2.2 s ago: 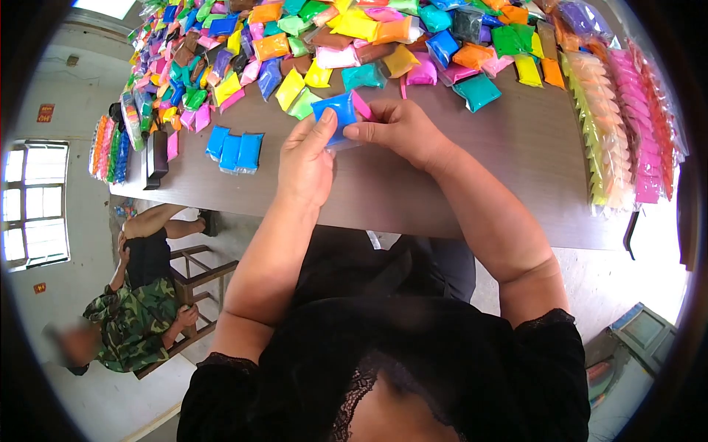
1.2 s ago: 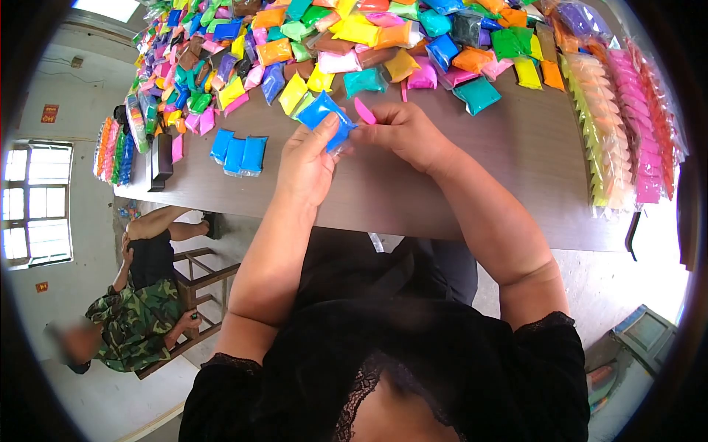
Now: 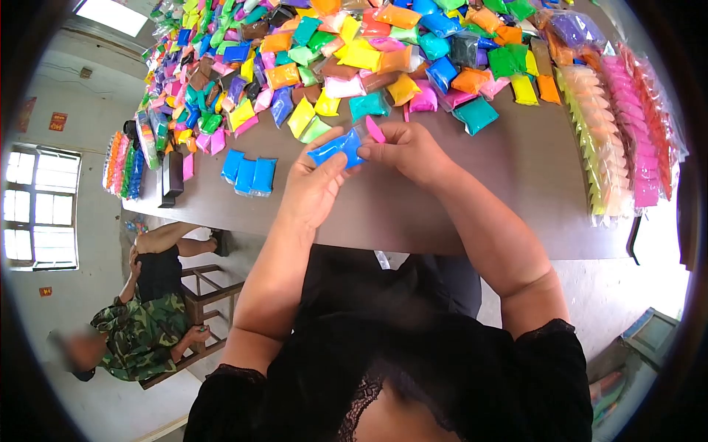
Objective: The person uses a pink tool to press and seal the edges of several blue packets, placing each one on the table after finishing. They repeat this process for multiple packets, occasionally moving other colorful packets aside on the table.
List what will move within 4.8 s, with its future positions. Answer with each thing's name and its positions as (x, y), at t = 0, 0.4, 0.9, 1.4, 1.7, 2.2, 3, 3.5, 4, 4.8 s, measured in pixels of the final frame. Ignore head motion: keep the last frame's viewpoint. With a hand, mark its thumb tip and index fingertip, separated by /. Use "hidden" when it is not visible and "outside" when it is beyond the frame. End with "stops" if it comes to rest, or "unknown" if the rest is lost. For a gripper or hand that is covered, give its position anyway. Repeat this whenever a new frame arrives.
pink plastic tool: (374, 130) (376, 131) (402, 105) (404, 103) (406, 104) (401, 106) (395, 112) (397, 113) (386, 125) (382, 124)
blue clay packet: (337, 150) (336, 142) (349, 170) (379, 191) (362, 184) (325, 178) (273, 170) stops
left hand: (343, 151)/(343, 134) (338, 146)/(339, 127) (364, 177)/(331, 136) (394, 216)/(377, 164) (370, 213)/(368, 179) (316, 193)/(313, 164) (271, 170)/(254, 147) (269, 165)/(245, 139) (264, 164)/(247, 149) (250, 48)/(246, 43)
right hand: (357, 151)/(359, 151) (357, 156)/(358, 157) (382, 111)/(389, 129) (386, 110)/(389, 119) (385, 107)/(387, 120) (381, 111)/(383, 124) (377, 119)/(384, 132) (377, 121)/(384, 134) (375, 129)/(377, 138) (367, 130)/(379, 137)

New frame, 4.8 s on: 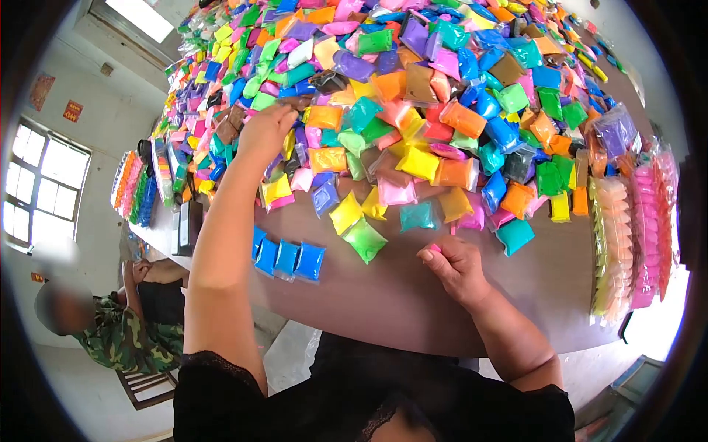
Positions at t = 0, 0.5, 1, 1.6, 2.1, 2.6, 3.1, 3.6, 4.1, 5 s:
pink plastic tool: (434, 249) (431, 250) (436, 236) (436, 235) (435, 243) (431, 239) (414, 320) (417, 336) (432, 325) (455, 305)
blue clay packet: hidden hidden hidden (357, 293) (363, 282) (363, 300) (385, 327) (386, 344) (395, 340) (397, 324)
left hand: (293, 116)/(288, 107) (467, 73)/(443, 54) (370, 97)/(358, 70) (360, 309)/(348, 278) (375, 302)/(357, 271) (365, 312)/(358, 272) (375, 329)/(382, 310) (394, 347)/(401, 334) (396, 330)/(404, 315) (400, 353)/(395, 314)
right hand: (421, 255)/(429, 258) (421, 257)/(427, 258) (421, 247)/(426, 252) (421, 248)/(426, 255) (423, 253)/(438, 256) (414, 256)/(417, 255) (395, 330)/(398, 324) (402, 342)/(405, 331) (409, 337)/(412, 331) (438, 308)/(441, 300)

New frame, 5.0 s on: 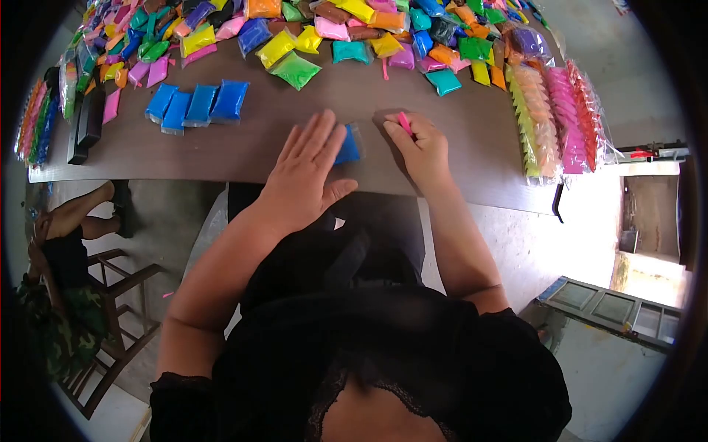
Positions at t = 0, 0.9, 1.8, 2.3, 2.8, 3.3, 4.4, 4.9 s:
pink plastic tool: (404, 123) (395, 129) (335, 132) (369, 115) (331, 147) (349, 105) (342, 153) (330, 136)
blue clay packet: (345, 144) (342, 146) (336, 143) (334, 141) (337, 129) stops
left hand: (353, 184)/(341, 130) (321, 148)/(332, 132) (335, 174)/(339, 146) (332, 202)/(338, 178) (330, 205)/(340, 167) (331, 198)/(341, 167) (333, 191)/(343, 167) (330, 192)/(341, 169)
right hand: (387, 128)/(388, 121) (385, 134)/(386, 128) (349, 134)/(346, 125) (380, 130)/(379, 124) (348, 150)/(345, 147) (360, 113)/(360, 109) (357, 160)/(358, 154) (347, 139)/(348, 134)

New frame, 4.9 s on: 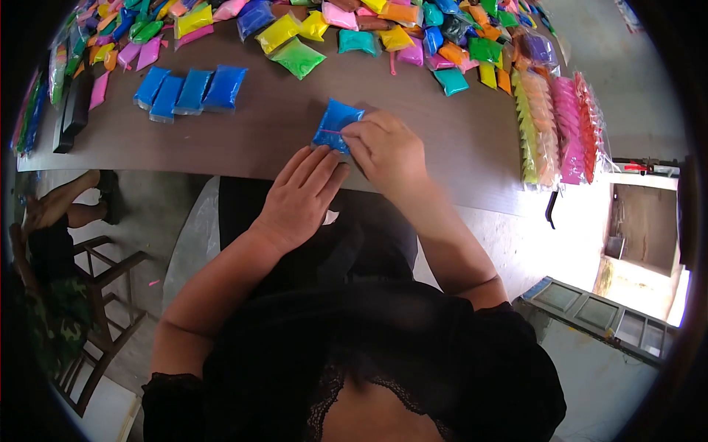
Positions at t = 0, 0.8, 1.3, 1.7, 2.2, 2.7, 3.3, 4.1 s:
pink plastic tool: (333, 133) (324, 130) (364, 94) (360, 100) (347, 100) (337, 129) (400, 102) (385, 105)
blue clay packet: (337, 126) (333, 124) (338, 127) (339, 127) (338, 126) (337, 127) (354, 131) (331, 125)
left hand: (329, 191)/(342, 167) (329, 190)/(341, 167) (331, 189)/(343, 168) (333, 186)/(344, 166) (329, 188)/(345, 167) (329, 189)/(345, 166) (357, 153)/(353, 106) (340, 181)/(339, 147)
right hand: (351, 136)/(352, 132) (340, 133)/(340, 132) (378, 97)/(379, 94) (375, 108)/(376, 105) (362, 106)/(361, 102) (357, 138)/(352, 131) (408, 114)/(410, 110) (396, 116)/(399, 111)

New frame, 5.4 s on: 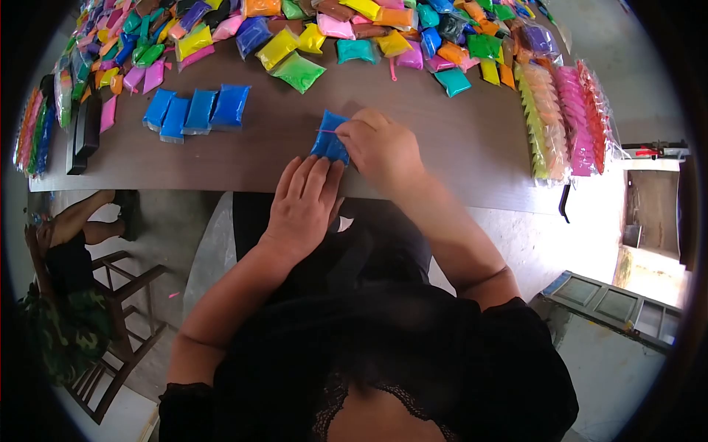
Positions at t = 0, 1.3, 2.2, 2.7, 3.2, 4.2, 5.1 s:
pink plastic tool: (329, 131) (358, 118) (338, 108) (348, 83) (380, 64) stops
blue clay packet: (331, 138) (345, 136) (341, 131) (340, 138) (328, 109) (359, 99) (358, 98)
left hand: (337, 198)/(339, 163) (350, 176)/(349, 130) (349, 184)/(347, 141) (345, 179)/(335, 128) (340, 128)/(330, 96) (361, 93)/(353, 82) (357, 73)/(360, 74)
right hand: (346, 137)/(346, 132) (372, 128)/(372, 124) (352, 108)/(353, 104) (359, 90)/(359, 82) (372, 78)/(370, 75) (369, 91)/(361, 88) (371, 91)/(364, 91)

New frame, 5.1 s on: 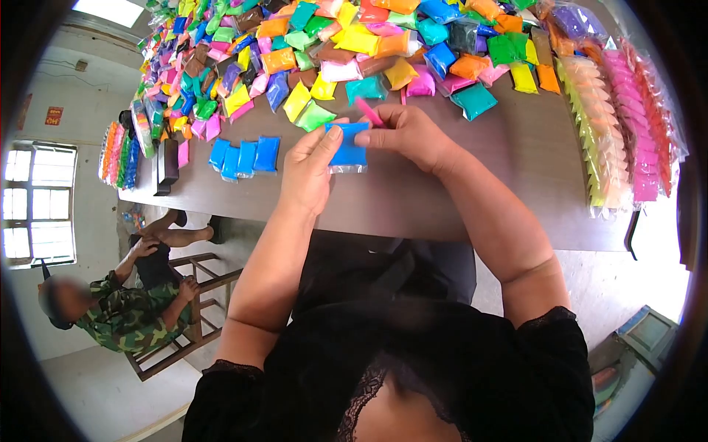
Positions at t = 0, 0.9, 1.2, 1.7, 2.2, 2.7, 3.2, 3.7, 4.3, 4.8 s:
pink plastic tool: (368, 112) (365, 122) (359, 118) (390, 84) (387, 86) (386, 87) (364, 129) (364, 126) (366, 120) (373, 110)
blue clay packet: (347, 146) (344, 136) (329, 127) (368, 168) (368, 169) (352, 176) (343, 156) (339, 149) (351, 163) (345, 152)
left hand: (334, 127)/(349, 121) (327, 119)/(340, 111) (319, 116)/(334, 107) (376, 194)/(362, 147) (386, 200)/(365, 143) (350, 183)/(325, 159) (348, 160)/(327, 121) (310, 130)/(329, 124) (331, 144)/(348, 140) (354, 160)/(351, 148)
right hand: (357, 138)/(360, 135) (355, 152)/(353, 142) (355, 142)/(356, 143) (379, 93)/(383, 109) (375, 95)/(381, 110) (375, 100)/(381, 112) (359, 160)/(354, 147) (354, 154)/(350, 145) (355, 140)/(354, 139) (362, 136)/(361, 131)

